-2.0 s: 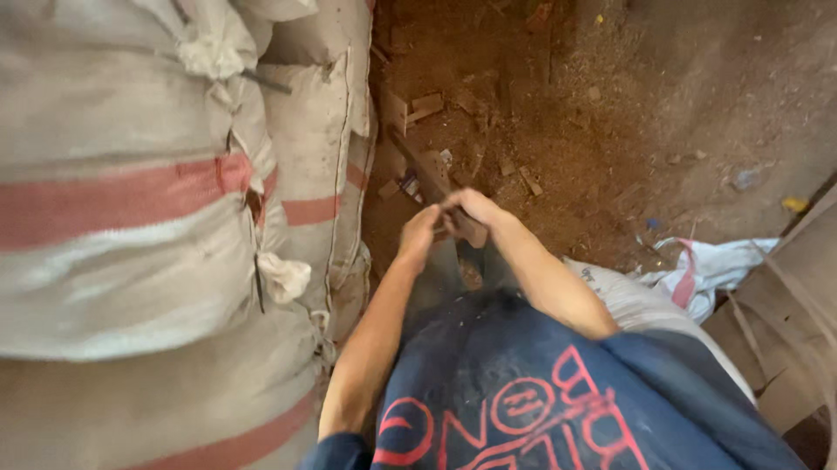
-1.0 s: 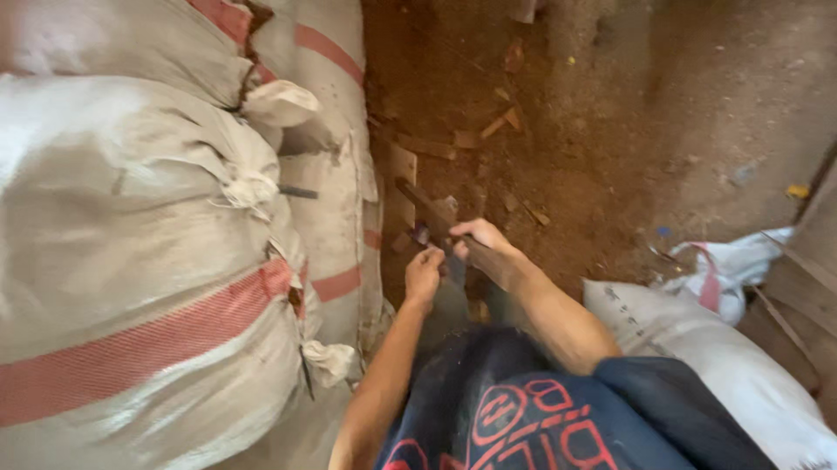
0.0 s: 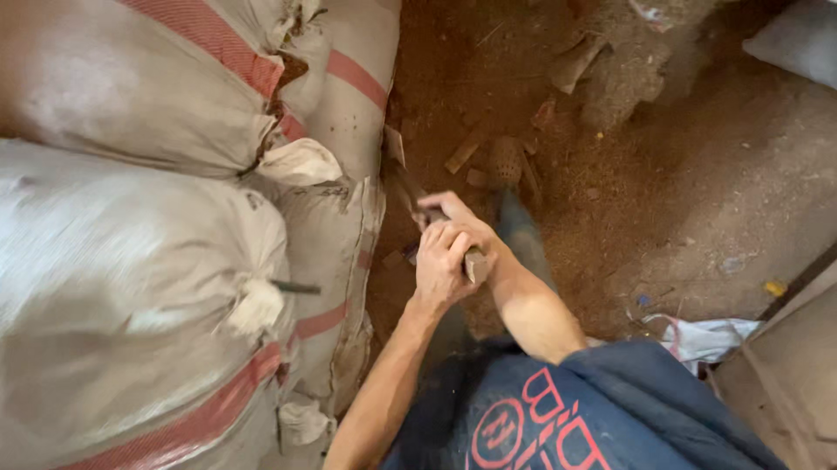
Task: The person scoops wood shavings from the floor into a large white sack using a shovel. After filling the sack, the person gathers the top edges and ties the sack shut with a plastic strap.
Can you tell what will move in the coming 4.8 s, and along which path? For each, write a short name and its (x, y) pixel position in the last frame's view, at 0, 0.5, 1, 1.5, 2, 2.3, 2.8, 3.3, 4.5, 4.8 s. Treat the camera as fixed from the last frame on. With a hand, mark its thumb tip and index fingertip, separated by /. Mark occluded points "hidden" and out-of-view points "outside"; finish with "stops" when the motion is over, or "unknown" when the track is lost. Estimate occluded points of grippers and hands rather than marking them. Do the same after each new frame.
wooden-handled shovel with white blade: (418, 202) (494, 48) (448, 58) (504, 43) (462, 138) (489, 202) (484, 297) (497, 362) (493, 359) (500, 388)
left hand: (494, 254)/(479, 243) (607, 119)/(609, 89) (531, 89)/(533, 75) (543, 185)/(540, 165) (490, 234)/(478, 233) (468, 328)/(450, 326) (479, 394)/(492, 384) (486, 422)/(493, 411) (478, 394)/(478, 384) (478, 405)/(478, 396)
right hand: (426, 203)/(426, 215) (495, 70)/(497, 77) (439, 80)/(444, 90) (493, 98)/(509, 89) (459, 156)/(454, 161) (475, 224)/(474, 219) (479, 323)/(469, 317) (493, 444)/(501, 425) outside outside

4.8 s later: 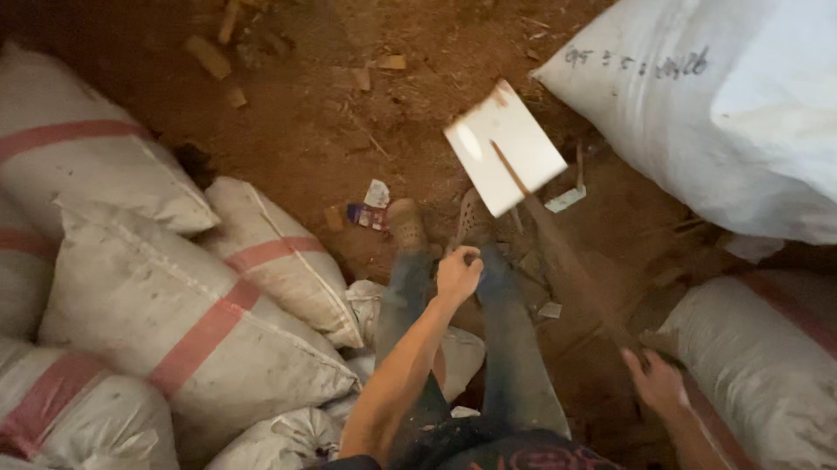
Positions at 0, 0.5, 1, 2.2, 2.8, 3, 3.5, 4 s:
wooden-handled shovel with white blade: (536, 211) (525, 197) (528, 194) (439, 90) (462, 144) (479, 174) (531, 218) (781, 231)
left hand: (478, 260)/(476, 250) (520, 278)/(506, 266) (574, 257)/(563, 258) (488, 142)/(477, 144) (499, 155)/(488, 157) (516, 186)/(502, 191) (632, 299)/(594, 283) (619, 398)/(595, 357)
right hand: (622, 348)/(648, 349) (601, 321)/(613, 321) (607, 301)/(615, 283) (493, 173)/(498, 169) (560, 254)/(570, 237) (585, 250)/(591, 225) (525, 242)/(546, 233) (744, 273)/(784, 245)

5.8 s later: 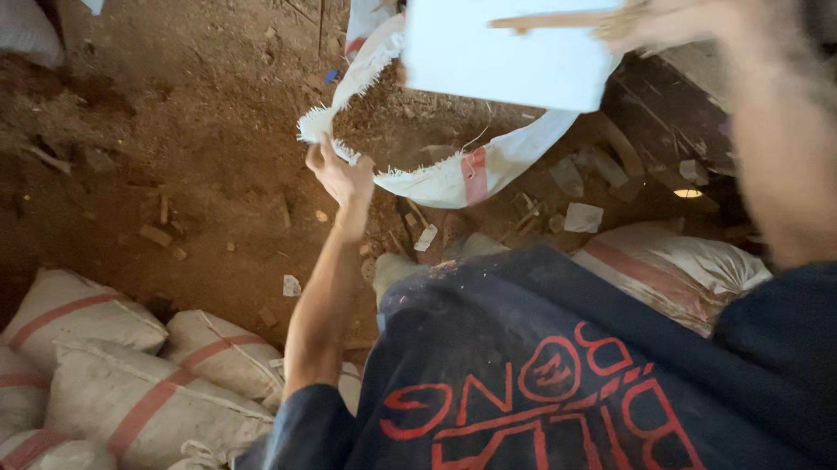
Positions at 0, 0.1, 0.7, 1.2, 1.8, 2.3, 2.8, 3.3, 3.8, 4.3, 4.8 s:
wooden-handled shovel with white blade: hidden (531, 53) (266, 194) (318, 157) (335, 131) (275, 208) (342, 230) (317, 194) (322, 185) (263, 167) (248, 161)
open white sack with frayed rim and red stripe: (445, 137) (513, 157) stops
left hand: (360, 161)/(323, 135) (386, 176)/(364, 158) (362, 226)/(353, 216) (395, 202)/(387, 189) (410, 157)/(400, 145) (323, 236)/(322, 235) (292, 284)/(292, 284) (339, 243)/(339, 242) (332, 233)/(335, 232) (249, 232)/(252, 231) (239, 284)/(241, 287)

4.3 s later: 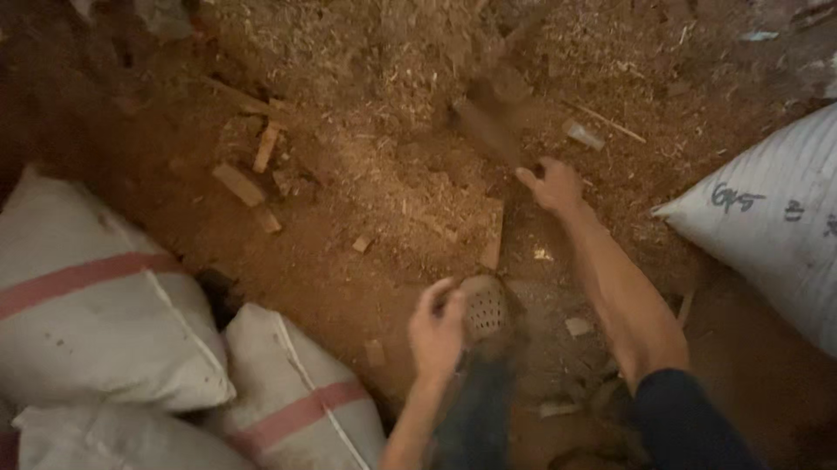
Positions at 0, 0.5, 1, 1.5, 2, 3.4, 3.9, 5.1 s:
wooden-handled shovel with white blade: (471, 115) (462, 100) (567, 165) outside outside hidden outside outside
left hand: (460, 299)/(453, 286) (375, 340)/(370, 335) (501, 421)/(485, 394) outside unknown
right hand: (516, 169)/(539, 157) (470, 119)/(502, 130) (615, 247)/(650, 258) unknown

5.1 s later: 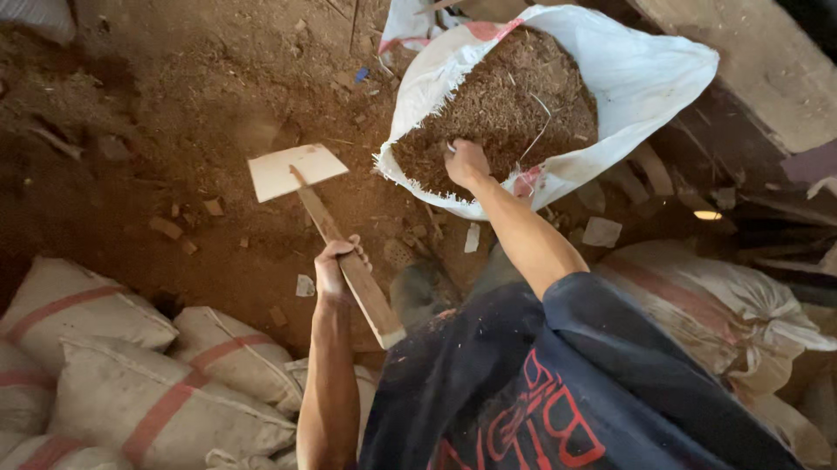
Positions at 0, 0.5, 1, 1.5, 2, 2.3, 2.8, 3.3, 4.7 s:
wooden-handled shovel with white blade: (320, 219) (325, 150) (364, 92) (414, 36) (434, 20) (434, 20) (434, 20) (434, 20) hidden
open white sack with frayed rim and red stripe: (523, 111) (523, 111) (523, 111) (523, 111) (525, 98) (504, 103) (512, 105) (506, 169) (429, 199)
left hand: (348, 241)/(357, 235) (372, 170)/(382, 166) (405, 111)/(417, 125) (380, 264)/(379, 263) (408, 136)/(373, 137) (348, 135)/(354, 131) (417, 128)/(441, 141) (405, 219)/(424, 224) (336, 305)/(332, 307)
right hand: (445, 147)/(454, 143) outside (450, 149)/(439, 147) outside (622, 90)/(667, 100) (665, 97)/(683, 141) (657, 32)/(622, 22) (658, 138)/(644, 145) (566, 86)/(557, 94)

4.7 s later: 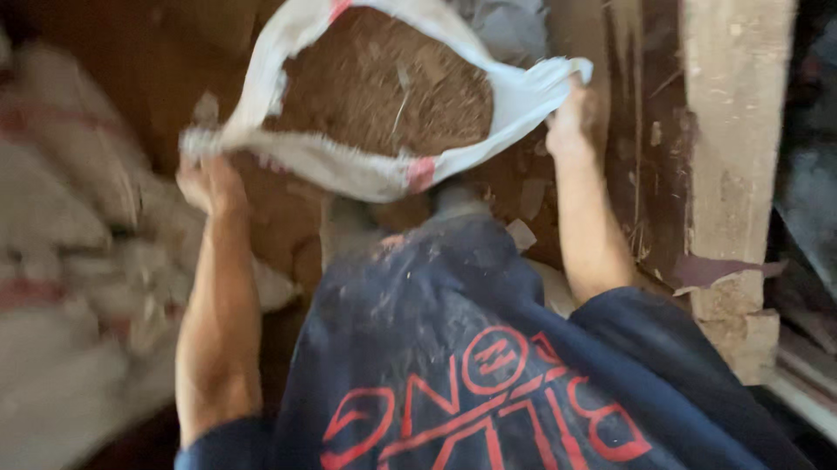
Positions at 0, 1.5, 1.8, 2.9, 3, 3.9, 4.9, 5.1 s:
open white sack with frayed rim and red stripe: (386, 98) (383, 118) (402, 126) (429, 69) stops
thin greenish plastic strap: hidden hidden hidden (378, 192) (385, 184) (333, 217) (1, 451) (34, 391)
left hand: (215, 135)/(210, 135) (230, 156)/(228, 145) (206, 222)/(204, 210) (351, 278)/(355, 275) (351, 273)/(356, 269) (329, 233)/(342, 231) (23, 463)/(2, 438) (57, 425)/(26, 411)
right hand: (578, 72)/(566, 75) (324, 190)/(330, 189) (364, 205)/(370, 201) (379, 217)/(378, 204) (380, 202)/(372, 185) (341, 214)/(350, 212) outside outside/(24, 389)

